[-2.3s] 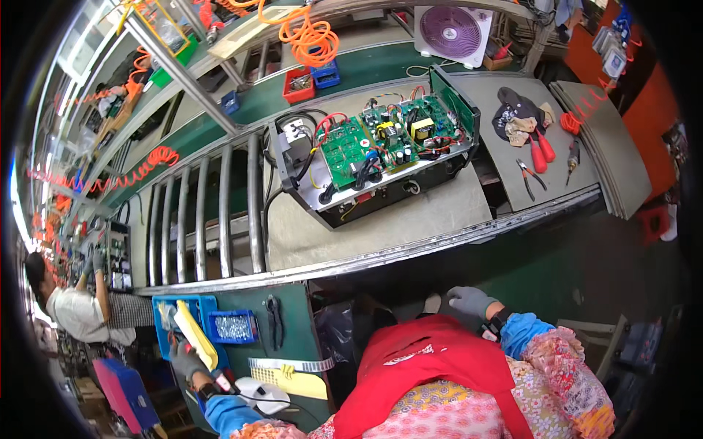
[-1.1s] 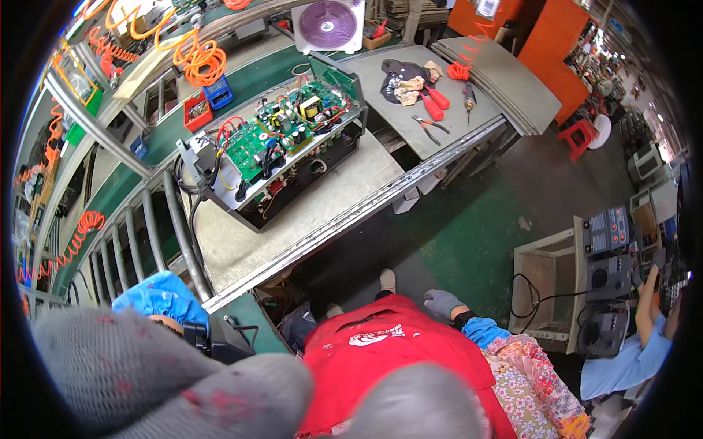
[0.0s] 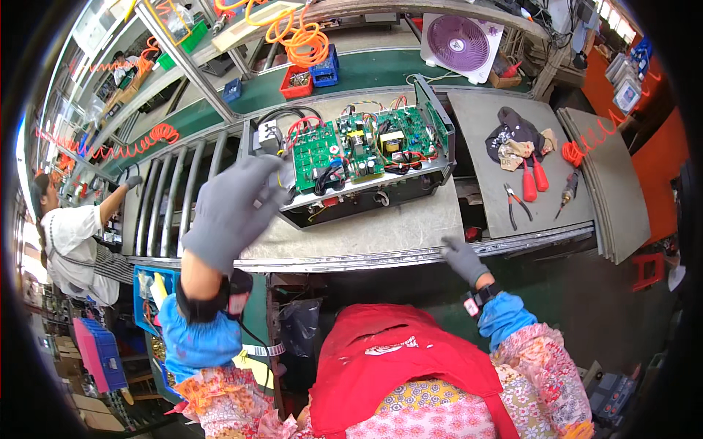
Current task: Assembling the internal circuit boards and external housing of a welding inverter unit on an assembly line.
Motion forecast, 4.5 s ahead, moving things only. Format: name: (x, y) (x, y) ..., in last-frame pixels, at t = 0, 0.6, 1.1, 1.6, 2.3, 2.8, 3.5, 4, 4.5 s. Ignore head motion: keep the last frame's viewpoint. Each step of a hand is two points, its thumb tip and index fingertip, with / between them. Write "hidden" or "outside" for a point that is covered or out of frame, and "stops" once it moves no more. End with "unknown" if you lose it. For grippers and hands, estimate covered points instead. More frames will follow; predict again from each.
open welding inverter unit with green circuit boards: (360, 157) (360, 157) (352, 166) (339, 172) (351, 158) (340, 165) (345, 149) stops
red squeeze bottle with long nozzle: (528, 184) (528, 184) (528, 184) (528, 184) (528, 184) (490, 113) (448, 97) (461, 201) (453, 192)
left hand: (278, 195)/(275, 165) (251, 183)/(249, 158) (245, 195)/(240, 176) (230, 209)/(217, 199) (250, 188)/(237, 174) (253, 207)/(233, 187) (257, 202)/(234, 185) (255, 199)/(229, 179) (258, 197)/(230, 180)
right hand: (444, 250)/(444, 239) (459, 250)/(461, 244) (507, 229)/(511, 224) (444, 162)/(448, 154) (445, 123)/(441, 113) (477, 106)/(478, 99) (445, 85)/(452, 75) (457, 176)/(476, 153) (447, 172)/(466, 150)

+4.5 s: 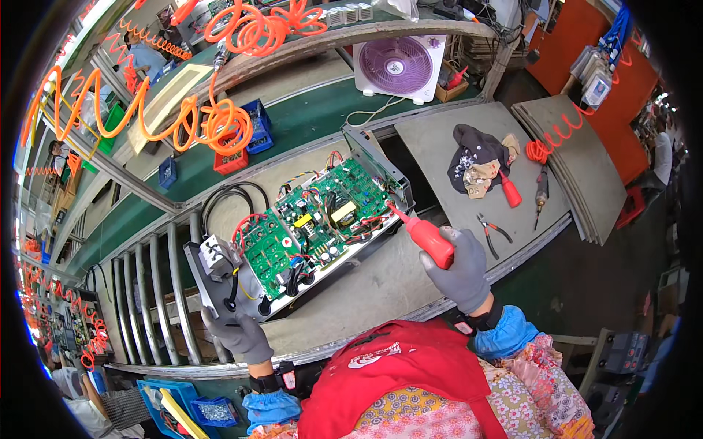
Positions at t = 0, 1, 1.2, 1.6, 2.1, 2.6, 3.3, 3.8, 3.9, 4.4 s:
red squeeze bottle with long nozzle: (428, 239) (416, 240) (413, 244) (432, 235) (418, 251) (403, 241) (444, 256) (424, 219) (422, 217) (420, 213)
left hand: (234, 313)/(201, 307) (235, 316)/(202, 308) (235, 316)/(202, 307) (235, 310)/(202, 303) (232, 311)/(197, 303) (230, 311)/(196, 303) (236, 312)/(201, 306) (246, 313)/(214, 305) stops
right hand: (426, 254)/(445, 231) (419, 256)/(427, 234) (418, 267)/(418, 241) (429, 255)/(447, 233) (418, 264)/(431, 245) (404, 251)/(414, 234) (438, 266)/(453, 246) (413, 234)/(419, 211) (408, 230)/(412, 208) (401, 225)/(401, 203)

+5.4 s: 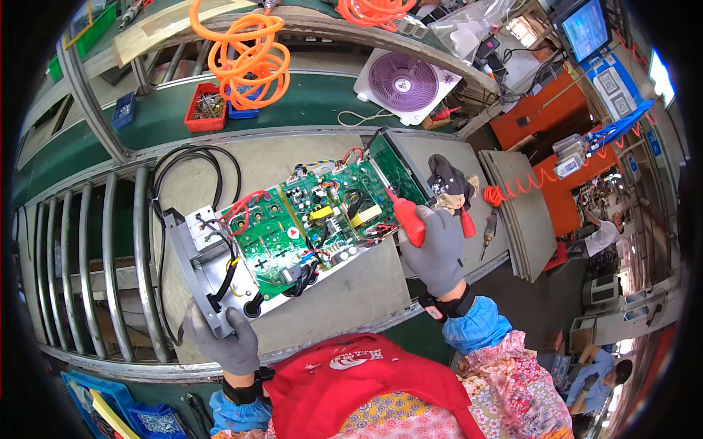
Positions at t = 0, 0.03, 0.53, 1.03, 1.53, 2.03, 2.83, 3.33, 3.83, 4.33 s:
open welding inverter unit with green circuit boards: (308, 225) (307, 225) (307, 225) (304, 227) (297, 224) (283, 220) (268, 227) (256, 230) (268, 227) (272, 225)
red squeeze bottle with long nozzle: (409, 219) (408, 219) (407, 221) (444, 247) (440, 265) (422, 257) (421, 256) (410, 259) (416, 266) (417, 266)
left hand: (223, 312)/(190, 302) (223, 312)/(190, 302) (224, 312)/(190, 304) (220, 308)/(186, 299) (213, 303)/(171, 298) (200, 301)/(162, 296) (190, 308)/(155, 300) (182, 313)/(155, 305) (190, 309)/(155, 301) (194, 307)/(153, 297)
right hand: (408, 232)/(418, 211) (408, 230)/(417, 210) (406, 235)/(414, 212) (439, 261)/(462, 239) (436, 275)/(457, 256) (417, 267)/(436, 250) (416, 266)/(437, 248) (406, 272)/(423, 253) (407, 278)/(432, 262) (408, 277)/(435, 261)

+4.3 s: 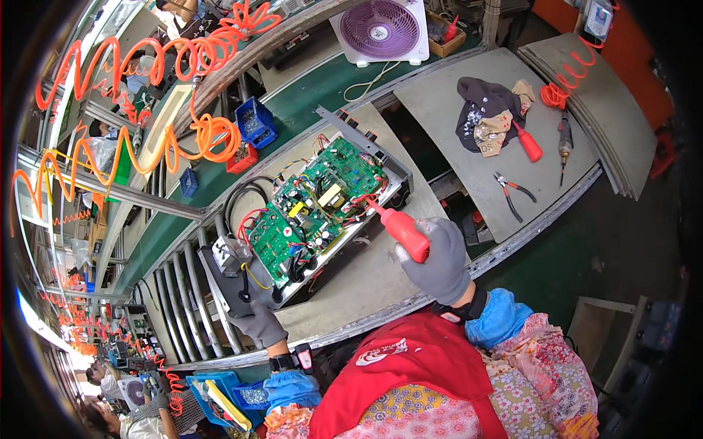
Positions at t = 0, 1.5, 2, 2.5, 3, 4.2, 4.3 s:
open welding inverter unit with green circuit boards: (306, 223) (310, 217) (310, 217) (310, 220) (306, 221) (279, 244) (277, 246)
red squeeze bottle with long nozzle: (404, 233) (386, 244) (407, 237) (364, 274) (348, 275) (307, 273) (305, 274)
left hand: (253, 302)/(225, 301) (259, 297)/(231, 300) (261, 297)/(233, 299) (265, 295)/(237, 291) stops
right hand: (404, 246)/(420, 224) (392, 255)/(400, 238) (405, 252)/(424, 228) (376, 282)/(371, 264) (361, 280)/(349, 267) (324, 277)/(293, 266) (323, 277)/(291, 266)

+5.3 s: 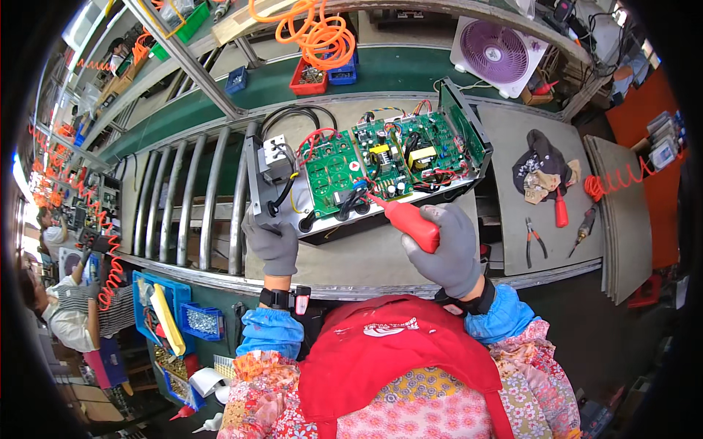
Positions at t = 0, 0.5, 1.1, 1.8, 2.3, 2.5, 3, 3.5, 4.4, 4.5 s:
open welding inverter unit with green circuit boards: (369, 168) (364, 168) (363, 168) (368, 169) (369, 169) (369, 168) (369, 166) (392, 167) (396, 153) (396, 154)
red squeeze bottle with long nozzle: (411, 224) (407, 225) (415, 228) (399, 236) (401, 239) (402, 239) (492, 223) (517, 221) (441, 191) (435, 189)
left hand: (280, 224)/(256, 208) (275, 221)/(247, 208) (274, 222)/(248, 209) (276, 222)/(247, 209) (279, 223)/(250, 209) (279, 223)/(252, 206) (276, 222)/(245, 208) (363, 283)/(327, 256) (356, 242)/(344, 199) (356, 243)/(343, 199)
right hand: (411, 235)/(424, 211) (405, 235)/(421, 213) (413, 241)/(431, 218) (400, 248)/(416, 225) (402, 250)/(417, 229) (404, 250)/(419, 228) (504, 232)/(504, 217) (533, 224)/(523, 214) (438, 204)/(463, 182) (433, 201)/(453, 180)

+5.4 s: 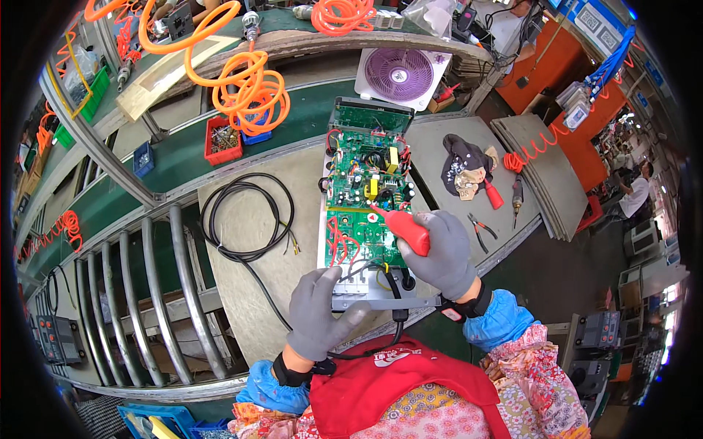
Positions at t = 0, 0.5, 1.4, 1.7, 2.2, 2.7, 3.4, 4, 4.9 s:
red squeeze bottle with long nozzle: (406, 230) (449, 234) (529, 306) (545, 342) (549, 359) (541, 338) (524, 321) (484, 275) (483, 231)
left hand: (369, 308)/(335, 269) (354, 306)/(330, 271) (470, 316)/(469, 303) (493, 323)/(495, 312) (517, 332)/(521, 324) (507, 295)/(507, 285) (472, 294)/(474, 280) (328, 283)/(317, 266) (401, 325)/(381, 289)
right hand: (406, 241)/(418, 218) (442, 244)/(467, 227) (536, 310)/(527, 311) (548, 347)/(542, 343) (549, 366)/(546, 360) (543, 345)/(538, 342) (533, 323)/(522, 323) (497, 288)/(493, 267) (485, 247)/(498, 218)

